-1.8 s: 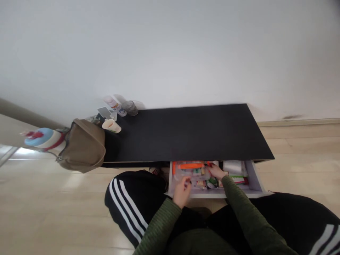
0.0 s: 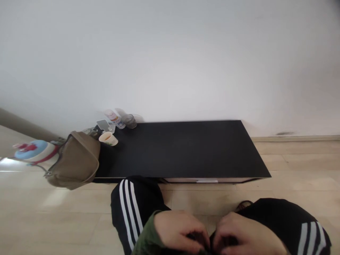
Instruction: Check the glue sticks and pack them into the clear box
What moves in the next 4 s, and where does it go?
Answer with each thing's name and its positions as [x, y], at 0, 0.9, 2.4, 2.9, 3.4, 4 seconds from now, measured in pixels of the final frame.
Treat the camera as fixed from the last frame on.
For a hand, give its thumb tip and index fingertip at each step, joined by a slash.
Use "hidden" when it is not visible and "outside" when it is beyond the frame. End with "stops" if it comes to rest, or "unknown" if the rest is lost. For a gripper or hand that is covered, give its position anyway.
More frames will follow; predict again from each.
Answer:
clear plastic box with orange latches: hidden hidden [187, 190] [188, 196] [215, 210] [210, 169]
clear lid with orange handle: hidden hidden [187, 186] [188, 193] [213, 203] [209, 162]
white drawer: [207, 180] [207, 180] [212, 200] [212, 202] [209, 201] [206, 184]
left hand: outside/[210, 249] [191, 173]/[191, 163] [201, 233]/[203, 217] [200, 239]/[204, 225] [203, 239]/[206, 228] [187, 191]/[191, 187]
right hand: [221, 254]/[218, 251] [203, 176]/[201, 181] [205, 190]/[208, 192] [203, 198]/[208, 203] [237, 212]/[235, 209] [232, 170]/[231, 169]

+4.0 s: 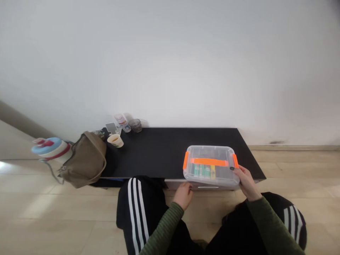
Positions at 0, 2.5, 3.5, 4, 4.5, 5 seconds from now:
clear plastic box with orange latches: [211, 169] [183, 143] [182, 142] [181, 140] [177, 141] [177, 140]
clear lid with orange handle: [210, 162] [229, 137] [220, 142] stops
green and white glue stick: [204, 171] [204, 171] [204, 171] [188, 153] [177, 139] [214, 149]
green and white glue stick: [208, 171] [208, 171] [208, 171] [191, 150] [177, 134] [217, 146]
left hand: [189, 192]/[193, 188] [163, 138]/[163, 144] [181, 155]/[177, 155] [182, 153]/[178, 155] [179, 152]/[175, 155] [178, 150]/[179, 149]
right hand: [231, 169]/[230, 169] [235, 141]/[240, 135] [219, 145]/[215, 143] unknown

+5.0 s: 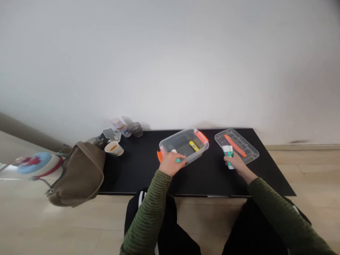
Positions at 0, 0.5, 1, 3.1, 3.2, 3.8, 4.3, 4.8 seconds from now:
yellow glue stick: [194, 146] [194, 146] [194, 146] [176, 147] [175, 143] [205, 148] [228, 152] [227, 152]
green and white glue stick: [176, 156] [176, 156] [176, 156] [176, 153] [177, 149] [215, 165] [223, 155] [222, 154]
green and white glue stick: [227, 156] [209, 178] [216, 162] hidden hidden hidden [216, 163] [216, 163]
green and white glue stick: [231, 154] [225, 156] [219, 158] stops
yellow glue cap: hidden hidden hidden hidden hidden [196, 156] [209, 168] [210, 166]
left hand: [185, 162]/[186, 159] [210, 165]/[208, 166] [214, 170]/[207, 166] [166, 150]/[164, 140] [167, 146]/[165, 137] [192, 155]/[194, 154] [208, 172]/[206, 166] [209, 172]/[206, 163]
right hand: [224, 159]/[226, 157] [209, 178]/[208, 171] [218, 167]/[221, 159] [184, 156]/[180, 148] [184, 154]/[180, 143] [219, 167]/[215, 154] [223, 160]/[225, 150] [222, 160]/[223, 152]

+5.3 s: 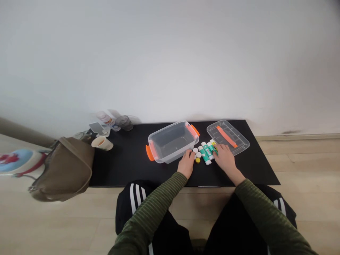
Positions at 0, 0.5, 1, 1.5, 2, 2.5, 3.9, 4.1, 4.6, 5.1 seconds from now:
yellow glue stick: [214, 145] [215, 148] [215, 148] [215, 148] [216, 147] [215, 146] [209, 147] [202, 151] [198, 155] [197, 155]
yellow glue cap: [198, 160] [198, 160] [198, 160] [198, 160] [199, 161] [199, 161] [192, 151] [190, 149] [189, 149] [191, 151]
left hand: [191, 161]/[196, 154] [192, 180]/[194, 172] [166, 143]/[171, 166] [186, 148]/[183, 165] [198, 164]/[201, 160] [198, 166]/[199, 160] [191, 154]/[191, 151] [189, 149]/[188, 147] [188, 150]/[187, 149] [191, 153]/[191, 149]
right hand: [216, 152]/[214, 147] [204, 182]/[202, 186] [211, 141]/[210, 162] [221, 138]/[217, 158] [220, 148]/[218, 147] [219, 149]/[219, 149] [213, 151]/[214, 149] [206, 156]/[206, 153] [203, 159]/[202, 154] [203, 159]/[201, 155]

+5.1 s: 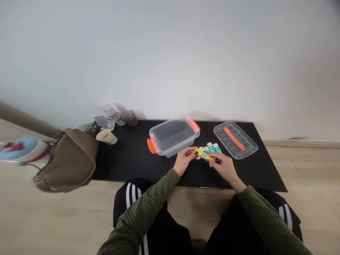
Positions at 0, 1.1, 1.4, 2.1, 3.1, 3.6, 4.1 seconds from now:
yellow glue stick: [207, 156] [194, 157] [191, 153] hidden [196, 160] stops
green and white glue stick: [217, 149] [217, 149] [218, 152] [218, 151] [221, 150] [210, 157] [210, 157]
yellow glue cap: [198, 151] [192, 149] [190, 150] hidden hidden hidden hidden
white glue cap: [198, 157] [198, 157] [198, 157] [198, 157] [196, 153] [195, 150] [198, 151]
left hand: [198, 153]/[198, 149] [195, 153]/[195, 151] [192, 155]/[189, 149] [195, 155]/[196, 150] stops
right hand: [210, 160]/[207, 156] [211, 157]/[209, 156] [222, 154]/[219, 152] [221, 155]/[221, 152] [222, 155]/[223, 153] [211, 161]/[209, 155] [211, 162]/[208, 155]

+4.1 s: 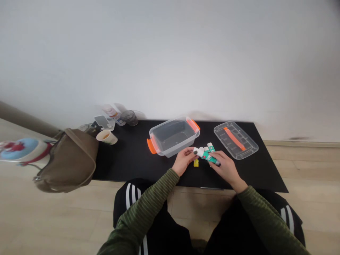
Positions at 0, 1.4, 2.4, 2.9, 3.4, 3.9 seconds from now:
green and white glue stick: [210, 157] [203, 160] [191, 161] hidden hidden hidden
white glue cap: [198, 152] [195, 152] [191, 151] hidden hidden hidden
left hand: [197, 152]/[197, 150] [199, 157]/[196, 150] [193, 155]/[190, 148] [202, 159]/[204, 154] [204, 162]/[205, 157] [201, 156]/[200, 151]
right hand: [211, 162]/[208, 155] [205, 165]/[203, 159] [217, 157]/[214, 153] [216, 155]/[215, 151] stops

